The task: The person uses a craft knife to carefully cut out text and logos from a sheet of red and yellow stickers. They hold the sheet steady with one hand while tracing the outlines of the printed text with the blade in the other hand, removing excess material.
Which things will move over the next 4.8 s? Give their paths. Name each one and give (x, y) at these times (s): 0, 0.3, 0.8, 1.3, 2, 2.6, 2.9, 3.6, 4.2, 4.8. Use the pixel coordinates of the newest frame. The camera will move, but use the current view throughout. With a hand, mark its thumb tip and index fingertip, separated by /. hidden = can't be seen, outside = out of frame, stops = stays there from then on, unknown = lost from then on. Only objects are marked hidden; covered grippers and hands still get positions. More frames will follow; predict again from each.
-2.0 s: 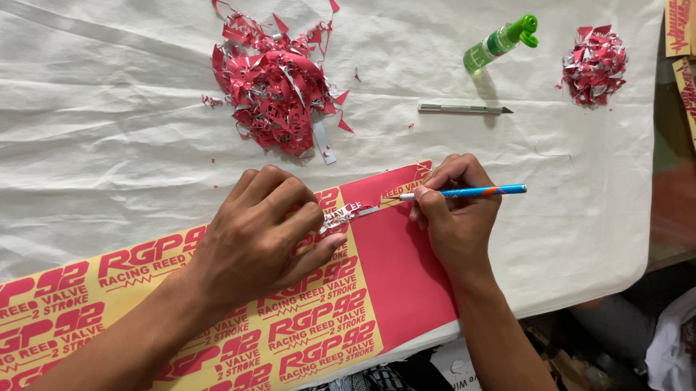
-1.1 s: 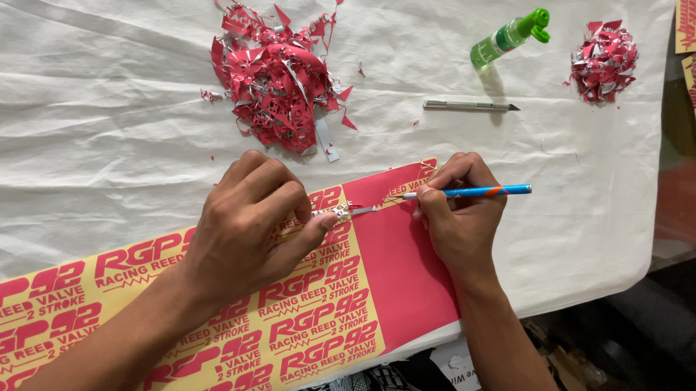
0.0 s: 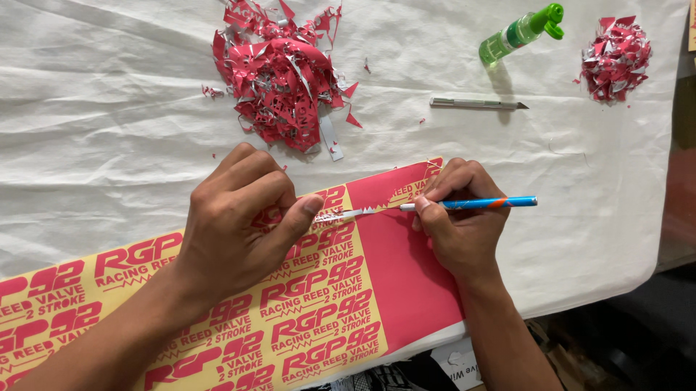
blue craft knife: (463, 204) (460, 203) (461, 202) (462, 195) (466, 195) (479, 194) (491, 205) (469, 191) (470, 186) (470, 184)
long red and silver vinyl strip: (336, 216) (331, 218) (322, 219) (315, 227) (288, 197) hidden hidden hidden hidden hidden
left hand: (319, 195)/(285, 217) (310, 189)/(274, 215) (293, 181)/(271, 222) (276, 219)/(258, 237) (268, 148)/(245, 142) (308, 82)/(272, 34) (325, 117)/(290, 33) (387, 232)/(374, 221) (380, 221)/(374, 206) (382, 216)/(388, 214)
right hand: (420, 193)/(436, 199) (419, 192)/(433, 199) (418, 190)/(434, 198) (422, 188)/(436, 194) (426, 188)/(443, 196) (442, 187)/(455, 196) (453, 191)/(468, 200) (430, 181)/(445, 190) (430, 177)/(446, 186) (428, 175)/(445, 183)

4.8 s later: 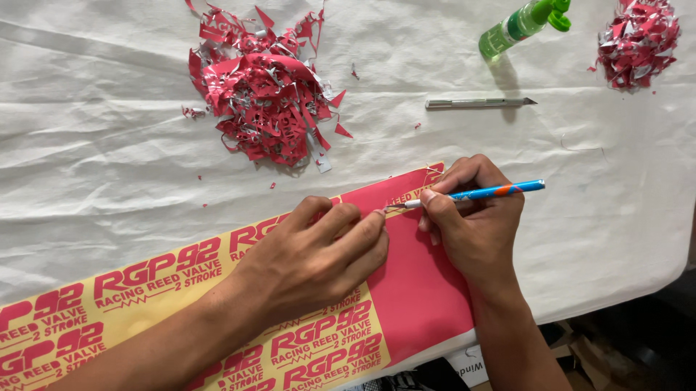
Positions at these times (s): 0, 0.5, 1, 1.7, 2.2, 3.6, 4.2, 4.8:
blue craft knife: (468, 195) (469, 196) (470, 194) (464, 195) (469, 194) (468, 201) (467, 197) (453, 204)
left hand: (372, 237)/(379, 232) (378, 233)/(372, 225) (377, 233)/(377, 222) (389, 252)/(393, 238) (388, 250)/(395, 227) (382, 243)/(380, 229) (379, 239)/(379, 228) (381, 248)/(378, 229)
right hand: (423, 186)/(441, 195) (427, 183)/(443, 195) (426, 183)/(443, 193) (422, 185)/(439, 195) (425, 184)/(442, 193) (426, 192)/(437, 199) (423, 186)/(441, 195) (408, 196)/(424, 199)

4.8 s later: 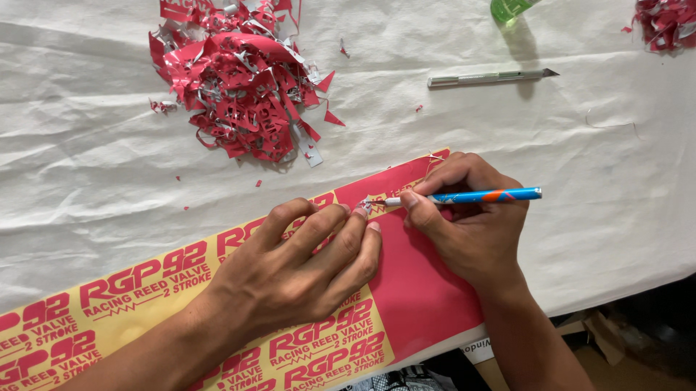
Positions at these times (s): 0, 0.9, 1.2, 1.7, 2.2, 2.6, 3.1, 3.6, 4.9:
blue craft knife: (457, 198) (461, 193) (457, 195) (454, 196) (459, 192) (465, 196) (458, 197) (457, 194) (438, 206)
left hand: (374, 253)/(371, 231) (363, 247)/(369, 232) (355, 243)/(366, 233) (351, 239)/(363, 233) (348, 237)/(362, 235) (360, 248)/(362, 223) (366, 247)/(356, 220) (364, 245)/(351, 214) (364, 250)/(339, 218)
right hand: (406, 189)/(424, 193) (414, 182)/(431, 194) (410, 184)/(426, 195) (409, 184)/(423, 195) (412, 182)/(430, 192) (419, 184)/(435, 195) (410, 185)/(428, 195) (412, 184)/(429, 194) (391, 197)/(408, 206)

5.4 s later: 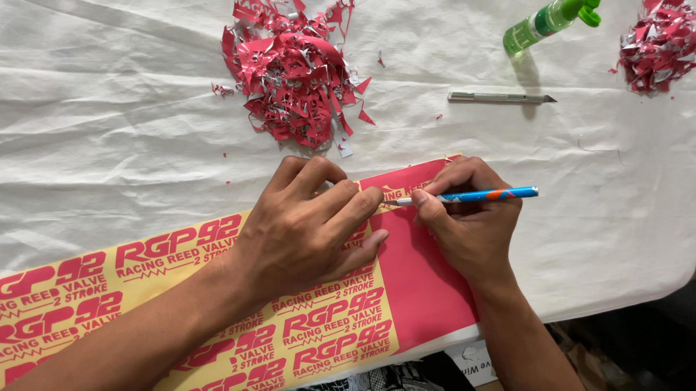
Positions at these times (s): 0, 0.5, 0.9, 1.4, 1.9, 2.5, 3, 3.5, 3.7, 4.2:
small crumpled vinyl scrap: hidden hidden hidden (362, 207) (359, 208) (352, 223) (295, 111) (281, 111) hidden hidden
left hand: (392, 227)/(373, 196) (394, 226)/(371, 196) (393, 226)/(369, 196) (380, 226)/(366, 192) (371, 240)/(361, 197) (368, 254)/(364, 198) (277, 99)/(282, 71) (269, 94)/(254, 61) (264, 83)/(267, 70) (335, 163)/(327, 157)

